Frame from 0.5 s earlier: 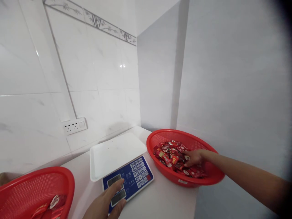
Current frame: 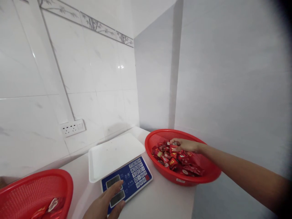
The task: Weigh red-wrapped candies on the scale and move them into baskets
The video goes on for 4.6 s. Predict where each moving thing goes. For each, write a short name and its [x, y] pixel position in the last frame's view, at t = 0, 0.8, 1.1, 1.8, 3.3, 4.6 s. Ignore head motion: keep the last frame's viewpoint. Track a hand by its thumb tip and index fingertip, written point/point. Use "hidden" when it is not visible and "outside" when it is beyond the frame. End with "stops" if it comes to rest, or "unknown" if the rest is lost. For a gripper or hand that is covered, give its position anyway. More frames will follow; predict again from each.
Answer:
cream patterned candy: [175, 144] [155, 139] [128, 167] [93, 170] [123, 147] [123, 147]
red candy with gold lettering: [173, 148] [156, 145] [121, 182] [86, 188] [113, 159] [115, 151]
red candy with white label: hidden hidden [146, 188] [116, 157] stops
left hand: [119, 198]/[123, 183] [126, 195]/[125, 179] [118, 181]/[119, 170] [88, 177]/[87, 174] [93, 176]/[89, 168] [103, 175]/[99, 167]
right hand: [174, 151]/[170, 146] [155, 148]/[148, 136] [126, 192]/[113, 167] [115, 151]/[119, 137] [116, 159]/[117, 161] [184, 166]/[175, 161]

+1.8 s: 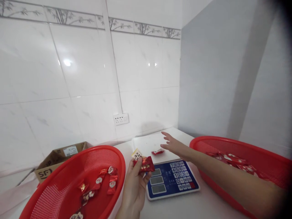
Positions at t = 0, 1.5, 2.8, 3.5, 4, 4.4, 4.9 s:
cream patterned candy: [136, 155] [164, 143] stops
red candy with gold lettering: [146, 165] [159, 151] [156, 144] stops
left hand: [142, 158]/[139, 156] [145, 159]/[139, 152] [155, 161]/[148, 153] [155, 161]/[149, 155] [154, 162]/[149, 156] [156, 162]/[151, 158] [156, 164]/[151, 159]
right hand: [160, 144]/[162, 133] [160, 152]/[161, 154] [261, 192]/[241, 180] [237, 164]/[223, 154] [231, 170]/[220, 158] [215, 173]/[208, 155] [251, 178]/[233, 169]

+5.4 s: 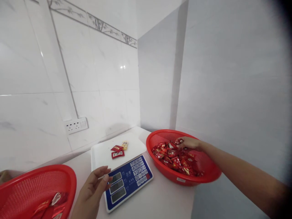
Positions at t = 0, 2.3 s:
dark red candy: [179, 142] [126, 153]
left hand: [107, 173]/[106, 169] [91, 173]/[91, 164]

